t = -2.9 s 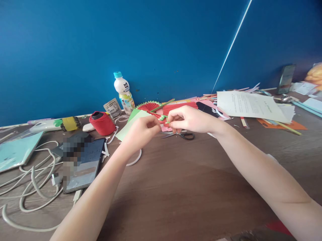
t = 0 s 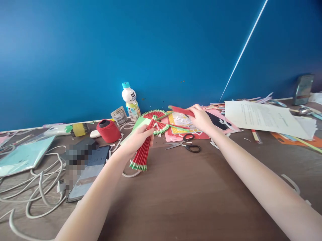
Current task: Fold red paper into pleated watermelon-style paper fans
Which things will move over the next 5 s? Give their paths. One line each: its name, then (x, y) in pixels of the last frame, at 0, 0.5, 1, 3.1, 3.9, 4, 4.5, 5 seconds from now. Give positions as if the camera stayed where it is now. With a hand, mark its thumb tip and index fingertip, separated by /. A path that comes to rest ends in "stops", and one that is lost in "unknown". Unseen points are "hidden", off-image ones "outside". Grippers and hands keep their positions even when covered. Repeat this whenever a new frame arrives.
red pleated paper with green edges: (145, 143) (144, 140) (145, 138) (149, 145) (142, 140) (143, 140) (150, 143) (156, 143)
red pleated paper with green edges: (183, 111) (173, 123) (165, 137) (175, 119) (179, 136) (179, 131) (175, 136) (174, 134)
left hand: (156, 130)/(152, 133) (151, 127)/(152, 128) (155, 123)/(152, 125) (159, 127)/(152, 134) (151, 120)/(149, 127) (150, 119)/(148, 127) (155, 122)/(155, 128) (153, 122)/(156, 131)
right hand: (191, 115)/(185, 112) (165, 127)/(171, 132) (157, 138)/(167, 151) (187, 106)/(189, 106) (169, 134)/(171, 136) (170, 125)/(171, 127) (168, 123)/(169, 128) (168, 122)/(168, 123)

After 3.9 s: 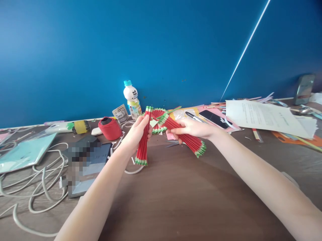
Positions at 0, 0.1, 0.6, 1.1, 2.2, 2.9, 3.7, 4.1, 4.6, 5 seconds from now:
red pleated paper with green edges: (144, 137) (145, 137) (152, 140) (158, 140) (152, 145) stops
red pleated paper with green edges: (181, 133) (182, 128) (177, 133) (177, 130) (174, 137) stops
left hand: (153, 117)/(151, 124) (152, 116)/(151, 124) (157, 119)/(157, 125) (156, 119)/(158, 127) (158, 120)/(161, 124) (159, 120)/(163, 125) (162, 122)/(163, 125) (162, 123)/(161, 129) (163, 123)/(162, 127) (160, 122)/(157, 130)
right hand: (171, 131)/(173, 133) (172, 123)/(173, 124) (170, 121)/(171, 125) (171, 119)/(171, 121) (168, 122)/(165, 125) (167, 123)/(164, 125) (166, 125)/(161, 126) stops

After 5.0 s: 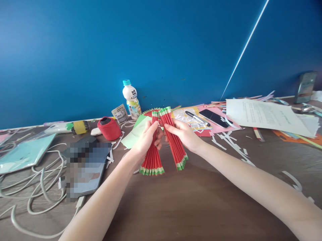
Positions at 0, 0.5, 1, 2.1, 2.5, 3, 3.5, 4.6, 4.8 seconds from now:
red pleated paper with green edges: (152, 147) (151, 144) (152, 144) (155, 144) (156, 145) (158, 145) stops
left hand: (160, 121)/(156, 130) (158, 120)/(157, 126) (159, 121)/(159, 125) (161, 122)/(159, 127) (162, 122)/(160, 125) (164, 123)/(162, 126) (165, 123)/(162, 126) (163, 124)/(164, 125) (163, 124)/(164, 124)

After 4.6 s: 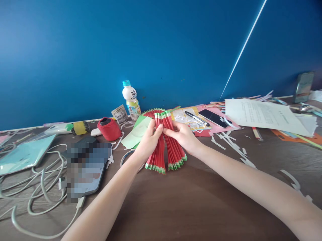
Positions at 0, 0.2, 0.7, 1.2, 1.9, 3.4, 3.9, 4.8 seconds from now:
left hand: (163, 124)/(163, 125) (162, 124)/(163, 124) (167, 134)/(170, 122) (165, 137)/(170, 121) (166, 137)/(171, 124) (166, 137)/(170, 130) (167, 136)/(171, 125) (162, 130)/(160, 130)

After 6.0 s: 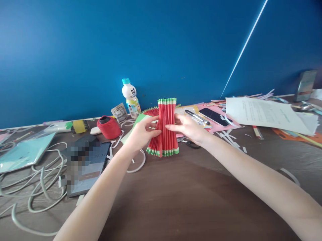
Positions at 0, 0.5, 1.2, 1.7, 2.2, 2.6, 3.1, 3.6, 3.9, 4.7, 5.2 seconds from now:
red pleated paper with green edges: (157, 139) (157, 139) (158, 142) (159, 142) (161, 132) (162, 132) (164, 130) (165, 129) (166, 129) (161, 125) (162, 125)
left hand: (163, 131)/(161, 118) (163, 130)/(162, 117) (161, 138)/(164, 120) (162, 137)/(163, 119) (163, 137)/(164, 119) (164, 136)/(164, 118) (163, 130)/(164, 118) (164, 129)/(165, 118) (164, 128)/(165, 118) (164, 130)/(160, 115) (167, 136)/(167, 118)
right hand: (166, 126)/(163, 119) (164, 132)/(161, 122) (167, 135)/(161, 126) (166, 135)/(160, 124) (166, 135)/(160, 122) (166, 136)/(160, 122) (167, 133)/(162, 124) (167, 130)/(163, 125) (166, 131)/(162, 123) stops

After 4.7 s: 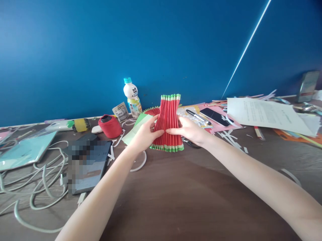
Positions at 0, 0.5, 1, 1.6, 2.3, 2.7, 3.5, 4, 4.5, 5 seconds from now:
red pleated paper with green edges: (163, 124) (164, 125) (166, 126) (170, 125) (168, 127) (164, 128) (164, 126) (163, 125) (166, 126) (167, 129)
left hand: (165, 129)/(161, 114) (168, 135)/(168, 118) (171, 139)/(169, 119) (178, 141)/(170, 117) (176, 138)/(173, 120) (173, 138)/(172, 122) (169, 133)/(168, 126) (168, 132)/(169, 124) (173, 138)/(176, 127) (171, 140)/(172, 140)
right hand: (166, 130)/(162, 120) (166, 131)/(163, 121) (165, 133)/(162, 123) (164, 131)/(162, 126) (163, 132)/(159, 124) (165, 127)/(160, 125) (168, 124)/(166, 120) (171, 125)/(170, 126) (170, 128)/(166, 123) (167, 129)/(163, 126)

